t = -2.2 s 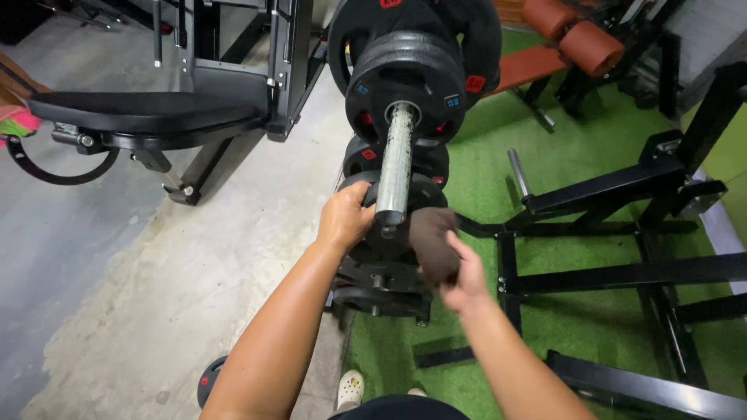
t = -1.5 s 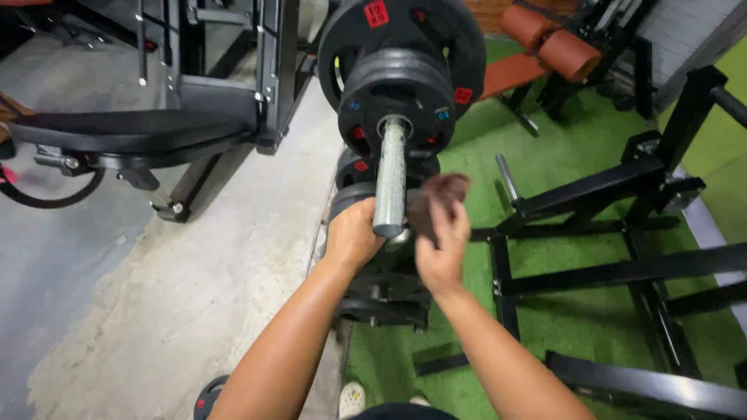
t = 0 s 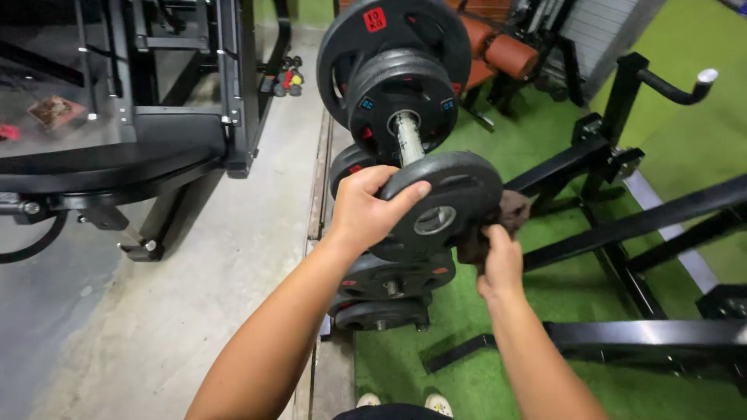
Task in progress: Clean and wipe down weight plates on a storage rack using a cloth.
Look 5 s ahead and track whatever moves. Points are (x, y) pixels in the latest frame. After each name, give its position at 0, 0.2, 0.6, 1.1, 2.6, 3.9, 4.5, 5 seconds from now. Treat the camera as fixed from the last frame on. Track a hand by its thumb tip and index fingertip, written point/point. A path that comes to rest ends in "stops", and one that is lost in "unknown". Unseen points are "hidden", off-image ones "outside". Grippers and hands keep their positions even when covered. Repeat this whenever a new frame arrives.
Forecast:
brown cloth: (500, 222) (495, 213) (500, 179) (456, 188) (441, 87) (407, 80) (442, 149) (377, 63)
black weight plate: (434, 210) (427, 203) (416, 155) (416, 167) (394, 150) (369, 155) (382, 151) (386, 144)
left hand: (426, 190)/(409, 181) (412, 185)/(393, 174) (387, 167)/(386, 142) (357, 210)/(385, 190) (388, 134)/(341, 95) (401, 145)/(384, 78) (348, 139)/(325, 108) (399, 119)/(384, 75)
right hand: (490, 227)/(481, 220) (472, 214)/(481, 195) (474, 193)/(507, 171) (449, 216)/(449, 195) (444, 109)/(437, 99) (412, 103)/(413, 83) (434, 155)/(424, 155) (375, 83)/(382, 66)

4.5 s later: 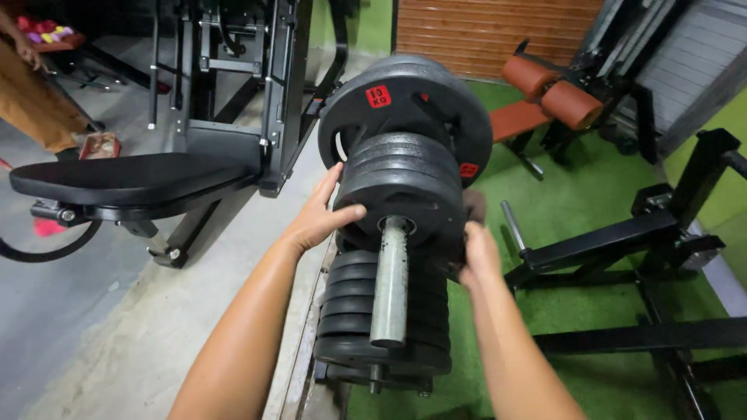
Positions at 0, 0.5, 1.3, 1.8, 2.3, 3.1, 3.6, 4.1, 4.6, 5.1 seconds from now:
brown cloth: (472, 216) (399, 130) (441, 122) (484, 171) (475, 148) (441, 135) (466, 185) (445, 220) (448, 218) (383, 230)
black weight plate: (398, 218) (399, 220) (412, 227) (403, 226) (400, 217) (393, 219) (389, 218) (403, 219) (412, 218) (412, 227)
left hand: (359, 206)/(341, 162) (416, 200)/(407, 138) (391, 215)/(354, 138) (397, 199)/(375, 133) (320, 160)/(323, 139) (397, 150)/(388, 129) (375, 143)/(378, 130) (370, 186)/(324, 163) (366, 191)/(339, 176) (326, 203)/(350, 193)
right hand: (461, 223)/(450, 219) (393, 152)/(404, 133) (430, 156)/(444, 132) (480, 190)/(480, 175) (469, 172)/(484, 153) (433, 173)/(443, 149) (459, 199)/(458, 187) (450, 248)/(450, 226) (450, 236)/(448, 216) (416, 255)/(411, 249)

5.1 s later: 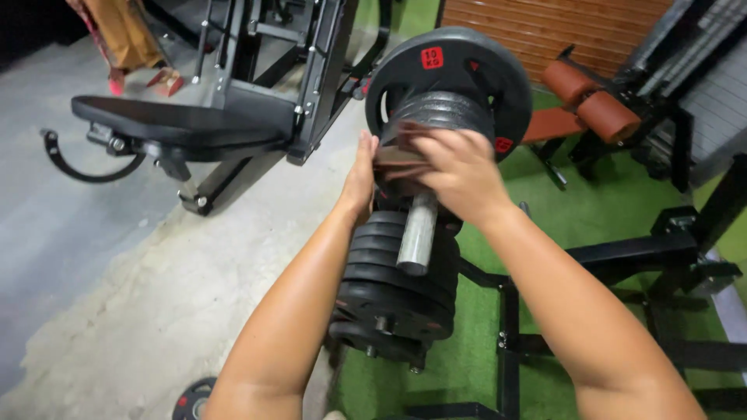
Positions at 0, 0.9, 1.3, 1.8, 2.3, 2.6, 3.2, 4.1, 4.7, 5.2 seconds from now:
brown cloth: (403, 157) (461, 251) (347, 341) (264, 411) (255, 406) (240, 417) (234, 412) (275, 412) (355, 339) (411, 270)
black weight plate: (427, 170) (423, 141) stops
small black weight plate with red labels: (195, 402) (195, 402) (195, 402) (195, 402) (195, 402) (195, 402) outside outside (311, 340) (380, 258)
left hand: (360, 135)/(380, 138) (331, 247)/(326, 234) (270, 396)/(255, 408) outside outside outside outside outside (275, 363)/(271, 336) (355, 264)/(336, 232)
right hand: (426, 182)/(422, 177) (468, 276)/(462, 252) (359, 362)/(350, 339) (258, 418)/(261, 403) (250, 406)/(252, 406) (241, 419)/(245, 409) (241, 417)/(240, 400) (275, 415)/(278, 401) (357, 349)/(359, 331) (409, 271)/(414, 257)

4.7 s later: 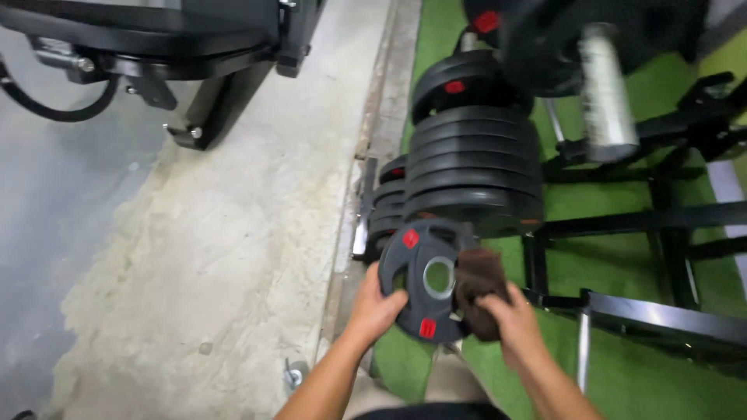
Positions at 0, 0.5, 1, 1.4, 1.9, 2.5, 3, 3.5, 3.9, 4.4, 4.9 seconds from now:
brown cloth: (480, 289) (571, 236) (609, 204) (550, 251) (548, 257) (571, 234) (592, 203) (602, 207) (524, 230) (549, 208) (486, 172)
small black weight plate with red labels: (437, 279) (541, 212) (558, 202) (565, 216) (572, 209) (574, 212) (570, 218) (572, 211) (543, 198) (538, 175) (528, 171)
left hand: (402, 294)/(396, 264) (495, 209)/(477, 165) (500, 183)/(477, 149) (555, 212)/(526, 153) (544, 197)/(538, 145) (542, 202)/(537, 149) (544, 202)/(536, 150) (538, 200)/(534, 147) (515, 169)/(500, 152) (509, 158)/(507, 144) (494, 158)/(496, 146)
right hand: (483, 301)/(483, 281) (573, 238)/(575, 222) (612, 221)/(630, 195) (530, 278)/(527, 256) (552, 274)/(558, 263) (582, 254)/(577, 237) (588, 235)/(589, 200) (604, 237)/(610, 204) (527, 248)/(533, 216) (544, 233)/(548, 199) (490, 204)/(492, 169)

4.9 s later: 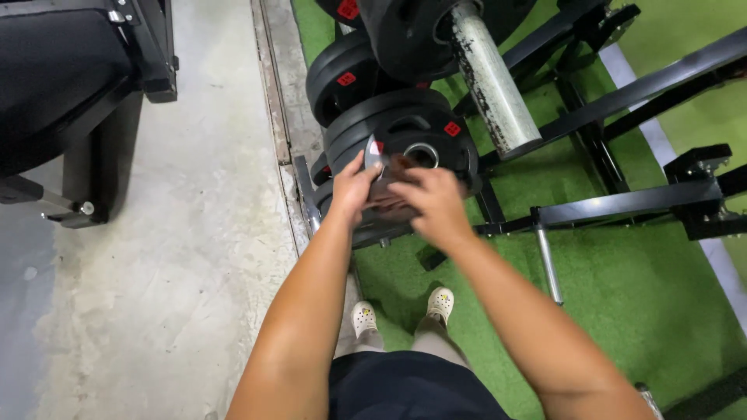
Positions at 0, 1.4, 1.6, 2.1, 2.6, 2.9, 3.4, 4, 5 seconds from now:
brown cloth: (392, 192) (363, 188) (416, 221) (367, 164) (367, 152) (423, 117) (406, 180) (401, 204) (490, 186)
left hand: (378, 163)/(367, 147) (310, 169)/(373, 173) (323, 156)/(368, 167) (408, 207)/(389, 184) (400, 205)/(377, 188) (403, 200)/(376, 185) (369, 169)/(391, 184) (345, 164)/(390, 175) (442, 218)/(453, 161)
right hand: (418, 213)/(396, 187) (385, 202)/(357, 190) (448, 223)/(416, 220) (392, 177)/(365, 154) (388, 166)/(369, 147) (443, 137)/(429, 111) (433, 192)/(409, 171) (424, 224)/(402, 205) (498, 204)/(503, 176)

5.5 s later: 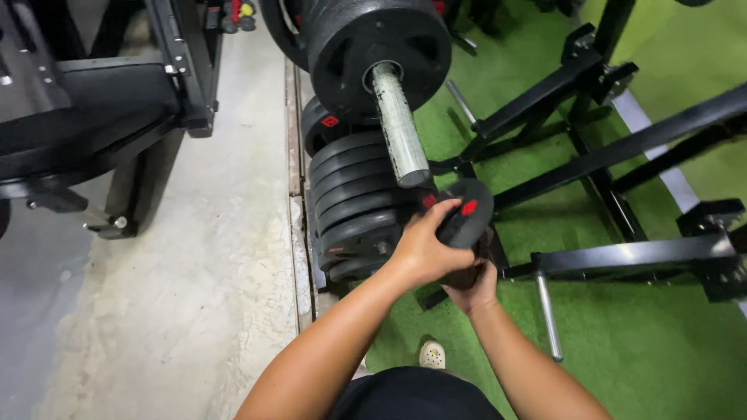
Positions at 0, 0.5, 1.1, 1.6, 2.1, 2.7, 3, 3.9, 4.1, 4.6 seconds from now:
brown cloth: (469, 264) (455, 240) (451, 196) (344, 216) (371, 210) (362, 209) (371, 202) (412, 182) (416, 207) (416, 202)
small black weight plate with red labels: (458, 222) (404, 233) (393, 209) (393, 197) (388, 190) (393, 185) (386, 185) (379, 195) stops
left hand: (468, 257)/(455, 202) (379, 212)/(382, 212) (356, 202)/(343, 195) (356, 188)/(352, 178) (352, 183)/(345, 165) (356, 181)/(345, 163) (352, 179)/(342, 162) (337, 187)/(318, 184) stops
right hand: (482, 240)/(452, 229) (462, 247)/(445, 229) (444, 205)/(450, 193) (347, 239)/(341, 207) (374, 233)/(367, 207) (370, 229)/(356, 211) (385, 213)/(370, 196) (440, 194)/(409, 174) (429, 213)/(425, 203) (410, 196)/(396, 194)

